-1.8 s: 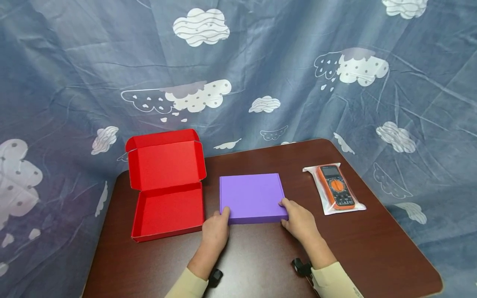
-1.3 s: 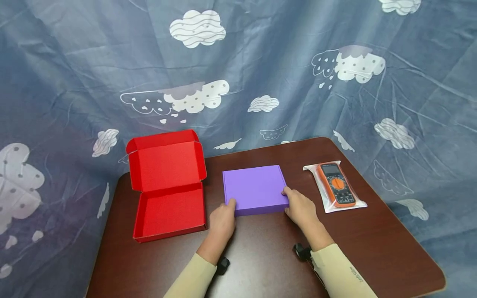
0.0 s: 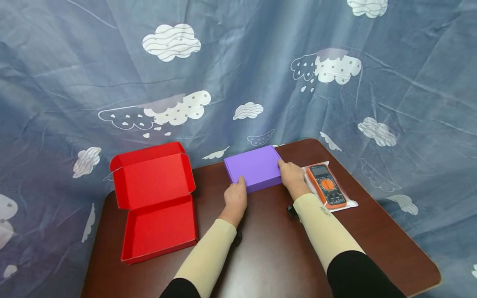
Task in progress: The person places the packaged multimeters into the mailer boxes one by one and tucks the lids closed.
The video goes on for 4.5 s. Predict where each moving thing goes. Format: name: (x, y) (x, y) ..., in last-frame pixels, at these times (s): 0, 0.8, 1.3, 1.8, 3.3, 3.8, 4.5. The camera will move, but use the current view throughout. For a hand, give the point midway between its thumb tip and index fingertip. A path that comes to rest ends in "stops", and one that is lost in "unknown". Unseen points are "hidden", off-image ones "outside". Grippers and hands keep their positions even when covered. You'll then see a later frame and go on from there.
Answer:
bagged orange multimeter: (327, 185) (327, 185) (320, 186) stops
left hand: (250, 188) (249, 188) (250, 190) (243, 200) (138, 216) (134, 218) (134, 219)
right hand: (293, 167) (319, 168) (333, 187) stops

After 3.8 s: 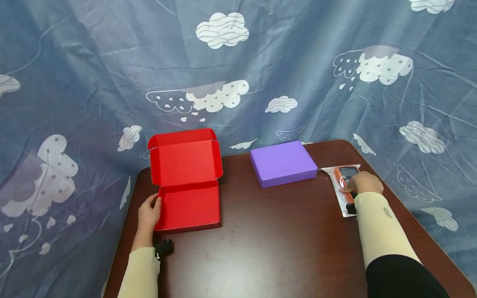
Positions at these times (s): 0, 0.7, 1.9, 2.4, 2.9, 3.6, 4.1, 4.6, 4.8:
red mailer box: (187, 184) (188, 184) (217, 190) (232, 192) (238, 193) stops
bagged orange multimeter: (350, 187) (350, 186) (351, 187) (350, 187) (351, 187) (350, 193) (347, 202) (342, 209) (341, 210)
left hand: (165, 198) (165, 198) (195, 202) (209, 207) (214, 207) stops
right hand: (367, 188) (366, 189) (367, 189) (366, 189) (367, 188) (364, 196) (361, 204) (359, 210) (357, 212)

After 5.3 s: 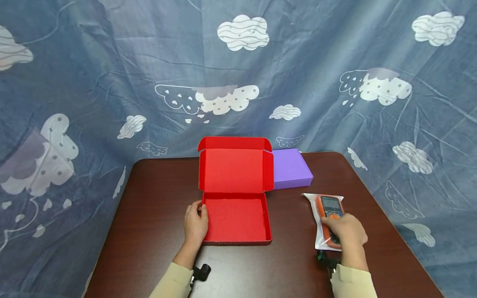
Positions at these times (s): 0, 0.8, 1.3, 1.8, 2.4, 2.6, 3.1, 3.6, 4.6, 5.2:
bagged orange multimeter: (331, 220) (324, 223) (319, 225) (312, 225) (296, 221) (291, 218) (276, 215) (261, 213) (240, 211) (237, 211)
right hand: (344, 223) (339, 221) (333, 221) (325, 221) (307, 218) (301, 216) (285, 214) (269, 212) (248, 213) (244, 211)

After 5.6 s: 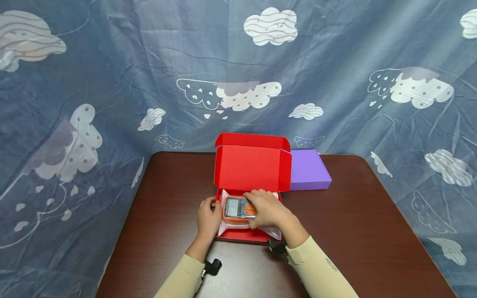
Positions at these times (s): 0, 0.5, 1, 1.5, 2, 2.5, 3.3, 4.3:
left hand: (226, 202) (226, 202) (226, 202) (226, 203) (226, 203) (222, 175) (239, 174) (226, 186)
right hand: (256, 213) (252, 214) (251, 215) (252, 216) (253, 215) (299, 176) (288, 184) (297, 197)

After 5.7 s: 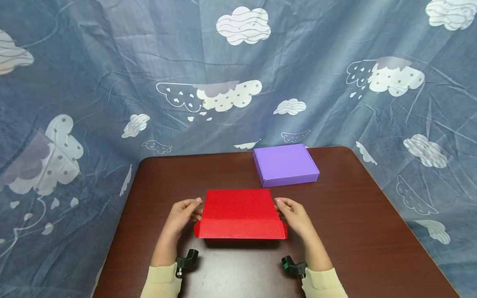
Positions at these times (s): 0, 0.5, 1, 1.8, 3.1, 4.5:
left hand: (210, 204) (213, 210) (215, 213) (212, 238) (214, 245) (215, 246)
right hand: (286, 203) (282, 207) (283, 210) (286, 236) (285, 239) (287, 236)

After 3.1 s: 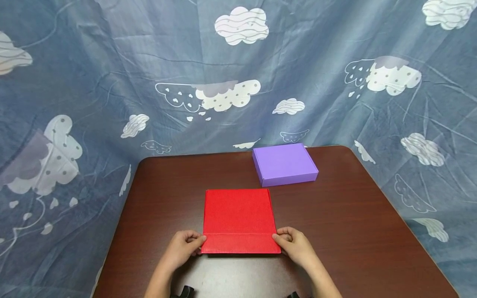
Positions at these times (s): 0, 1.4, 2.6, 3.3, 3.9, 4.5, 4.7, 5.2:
red mailer box: (239, 220) (240, 220) (240, 221) (239, 220) (239, 217) (239, 216) (236, 213) (233, 202)
left hand: (214, 244) (214, 246) (217, 240) (219, 240) (219, 238) (219, 239) (217, 237) (213, 225)
right hand: (285, 238) (287, 235) (282, 235) (281, 233) (280, 233) (280, 232) (278, 228) (273, 215)

